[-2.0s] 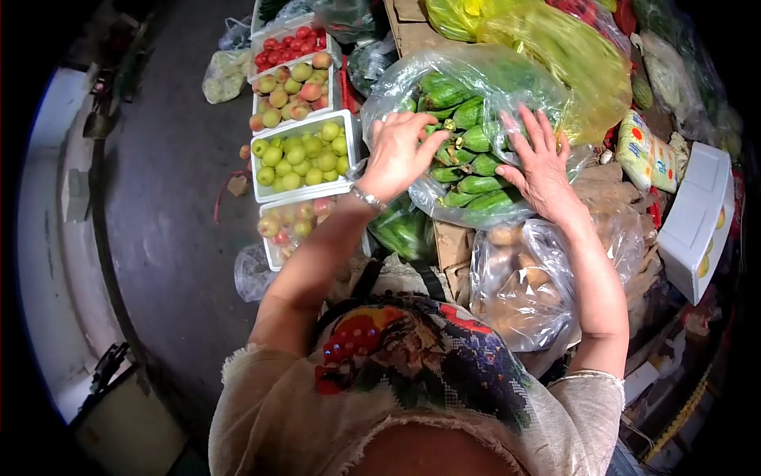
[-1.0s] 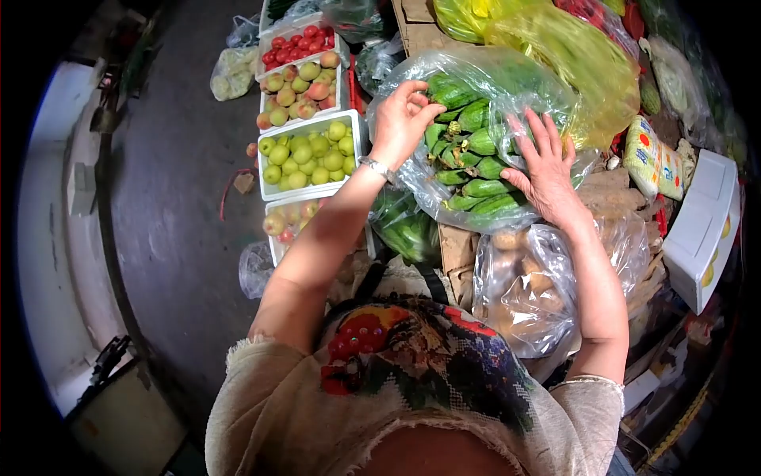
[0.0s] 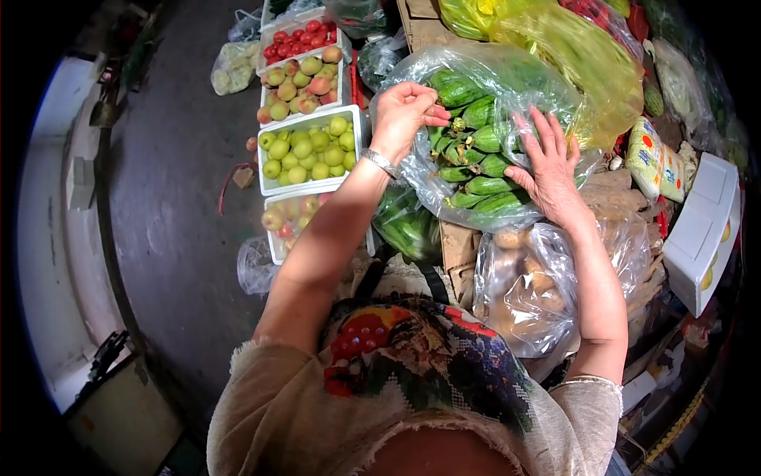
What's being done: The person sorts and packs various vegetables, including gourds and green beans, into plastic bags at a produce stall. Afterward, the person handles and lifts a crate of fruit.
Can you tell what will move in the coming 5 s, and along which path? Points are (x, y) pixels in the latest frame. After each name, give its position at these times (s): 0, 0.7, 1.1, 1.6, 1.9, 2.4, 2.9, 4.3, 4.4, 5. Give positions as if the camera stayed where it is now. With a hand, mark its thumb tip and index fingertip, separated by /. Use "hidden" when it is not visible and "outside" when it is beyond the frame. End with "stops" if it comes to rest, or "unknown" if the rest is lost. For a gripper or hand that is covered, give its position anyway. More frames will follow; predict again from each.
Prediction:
left hand: (435, 92)/(435, 93) (433, 97)/(432, 95) (351, 148)/(348, 152) (447, 184)/(446, 156) (454, 151)/(456, 148) (478, 179)/(477, 170) (452, 172)/(443, 162) (438, 161)/(440, 161) (441, 143)/(441, 139) (451, 132)/(447, 131)

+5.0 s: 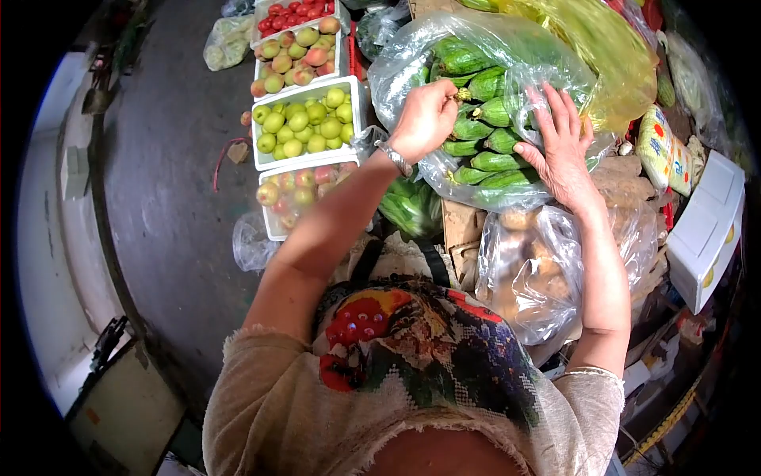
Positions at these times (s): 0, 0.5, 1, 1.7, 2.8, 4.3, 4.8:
left hand: (457, 103)/(452, 102) (429, 131)/(432, 121) (417, 122)/(418, 120) (432, 81)/(431, 82) (419, 145)/(426, 137) (365, 192)/(378, 185) (205, 264)/(204, 265)

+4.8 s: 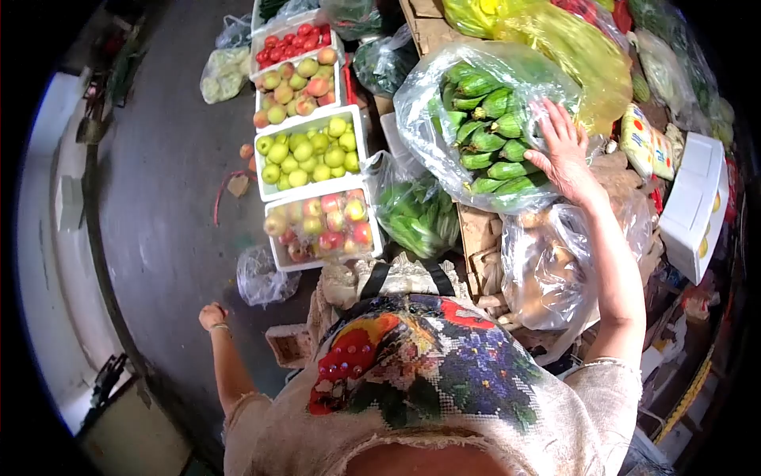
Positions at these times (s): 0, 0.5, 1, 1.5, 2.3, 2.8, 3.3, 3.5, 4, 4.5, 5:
clear plastic bag of green gourds: (487, 126) (487, 126) (498, 122) (492, 130) (502, 112) (513, 122) (506, 122) stops
amber-yellow plastic bag of pale beans: (574, 57) (574, 57) (574, 57) (574, 57) (574, 57) (574, 57) (574, 57) (574, 57) (574, 57) (589, 55) (637, 96)
left hand: (217, 295)/(216, 295) (406, 152)/(383, 130) (379, 140)/(392, 134) (416, 178)/(421, 163) (520, 213)/(531, 206) (559, 194)/(576, 187) (563, 179)/(572, 153) (563, 178)/(573, 152) (560, 176)/(571, 147) (559, 176)/(570, 146) (565, 173)/(571, 144)
right hand: (528, 153)/(536, 111) (544, 190)/(561, 138) (487, 222)/(482, 183) (476, 236)/(461, 209) (589, 165)/(607, 119) (590, 187)/(588, 168) (633, 184)/(630, 162) (628, 154)/(626, 141) (649, 121)/(664, 94) (638, 61)/(630, 54) (703, 86)/(697, 78)

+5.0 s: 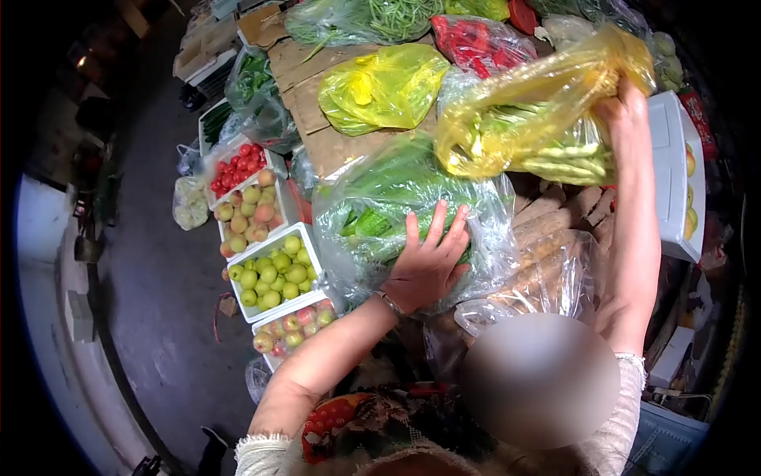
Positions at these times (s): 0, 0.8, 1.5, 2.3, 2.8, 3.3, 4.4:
amber-yellow plastic bag of pale beans: (541, 119) (547, 162) (550, 146) stops
bright yellow plastic bag of flat green beans: (378, 88) (378, 88) (378, 88) (370, 95) (372, 106) (364, 106) (389, 102)
left hand: (465, 266)/(463, 232) (462, 266)/(463, 233) (463, 266)/(462, 235) (462, 264)/(459, 230) (378, 212)/(389, 193) (351, 129)/(362, 102) (360, 126)/(372, 107)
right hand: (616, 49)/(605, 45) (573, 130)/(572, 118) (542, 133)/(530, 99) (369, 125)/(366, 118) (378, 125)/(374, 111) (415, 98)/(394, 83) (413, 125)/(405, 70)

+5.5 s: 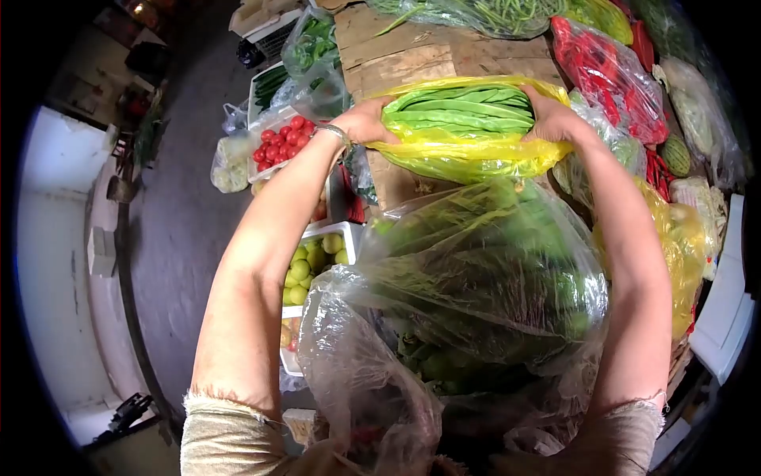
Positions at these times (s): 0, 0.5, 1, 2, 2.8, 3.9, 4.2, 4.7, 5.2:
bright yellow plastic bag of flat green beans: (464, 127) (450, 123) (448, 144) (446, 146) (445, 145) (447, 154) (459, 156) (461, 158) (453, 156)
left hand: (396, 144)/(399, 104) (370, 151)/(381, 109) (379, 145)/(382, 135) (359, 127)/(359, 130) (424, 189)/(385, 123) (386, 192)/(383, 129) (399, 201)/(389, 132) (406, 205)/(391, 132) (375, 217)/(351, 145)
right hand: (523, 143)/(517, 87) (528, 144)/(528, 91) (536, 138)/(521, 99) (491, 168)/(462, 147) (461, 147)/(449, 116) (488, 163)/(485, 106) (503, 121)/(509, 99) (547, 109)/(539, 102) (564, 128)/(565, 113)

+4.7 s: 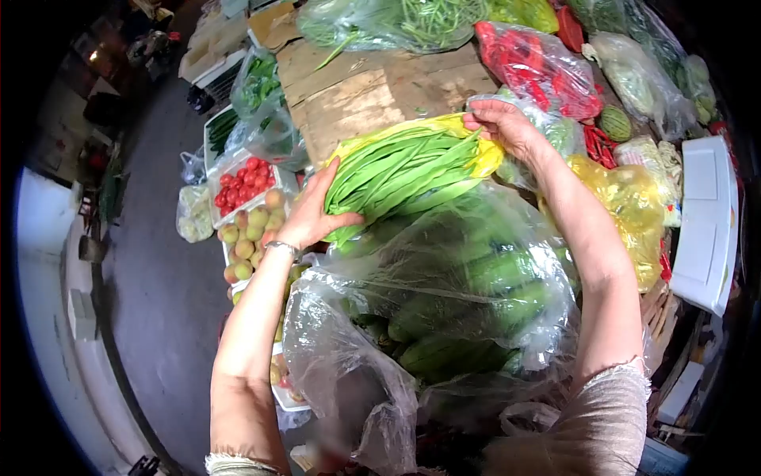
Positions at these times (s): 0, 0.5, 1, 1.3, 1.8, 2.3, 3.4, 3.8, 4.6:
bright yellow plastic bag of flat green beans: (407, 173) (397, 172) (355, 180) stops
left hand: (359, 222)/(336, 159) (333, 237)/(303, 176) (286, 417)/(267, 398) (304, 465)/(293, 454) outside outside outside outside outside
right hand: (476, 111)/(469, 106) (491, 125)/(492, 110) (631, 297)/(622, 251) outside outside (327, 474)/(324, 464) outside/(246, 475) (213, 461)/(214, 459) outside

